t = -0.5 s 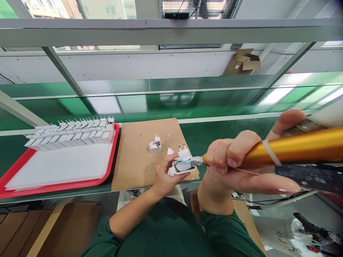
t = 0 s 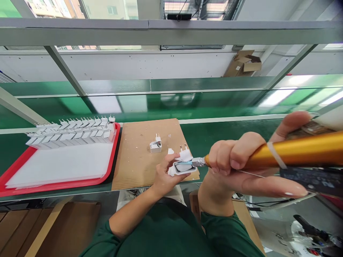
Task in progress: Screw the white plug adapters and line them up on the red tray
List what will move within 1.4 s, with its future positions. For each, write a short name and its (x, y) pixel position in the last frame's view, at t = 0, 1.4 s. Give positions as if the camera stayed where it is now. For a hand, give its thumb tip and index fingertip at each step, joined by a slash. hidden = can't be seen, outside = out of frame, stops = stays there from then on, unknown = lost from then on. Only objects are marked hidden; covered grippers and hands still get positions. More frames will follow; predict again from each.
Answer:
white plug adapter: (184, 166) (150, 164)
orange dispensing tool with blue tip: (281, 153) (251, 151)
left hand: (189, 174)/(179, 156) (155, 167)/(154, 155)
right hand: (312, 201)/(282, 140) (291, 177)/(270, 124)

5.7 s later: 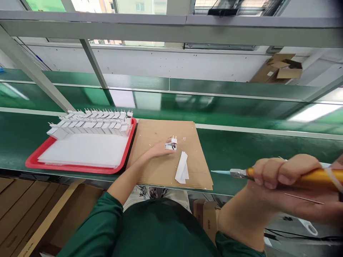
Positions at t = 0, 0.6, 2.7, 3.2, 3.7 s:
white plug adapter: (171, 146) (170, 146) (120, 138) hidden hidden
orange dispensing tool with blue tip: (305, 177) (325, 182) hidden hidden (309, 146)
left hand: (175, 152)/(176, 142) (172, 147)/(173, 143) (122, 140)/(120, 135) unknown

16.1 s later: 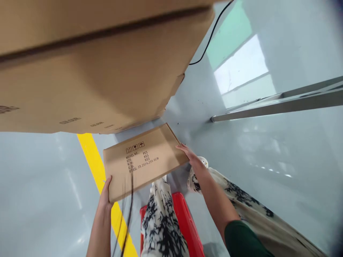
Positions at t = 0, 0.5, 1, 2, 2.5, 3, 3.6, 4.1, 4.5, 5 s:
flat cardboard box with hinged lid: (145, 160) (131, 177) (149, 146) (149, 147) (149, 142) (149, 135) stops
left hand: (112, 176)/(116, 175) outside/(58, 245) (117, 159)/(122, 159) (124, 178)/(125, 180) unknown
right hand: (176, 144)/(174, 144) (187, 197)/(180, 180) (173, 139)/(172, 139) (178, 151)/(177, 150) unknown

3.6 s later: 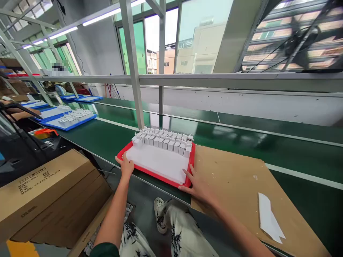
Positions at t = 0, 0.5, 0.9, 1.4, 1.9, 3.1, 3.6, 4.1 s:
red tray of adapters: (158, 158) (161, 146) (163, 142) (163, 142) (162, 146) (163, 146) (163, 146) hidden
left hand: (132, 161)/(125, 152) (140, 148)/(135, 142) (143, 142)/(137, 137) (143, 143)/(137, 138) (140, 148)/(135, 143) (130, 154)/(126, 149) outside (86, 228)/(77, 231)
right hand: (179, 186)/(182, 170) (180, 164)/(183, 154) (182, 158)/(183, 150) (182, 160)/(183, 153) (182, 166)/(184, 156) outside/(160, 244) (152, 232)/(151, 226) unknown

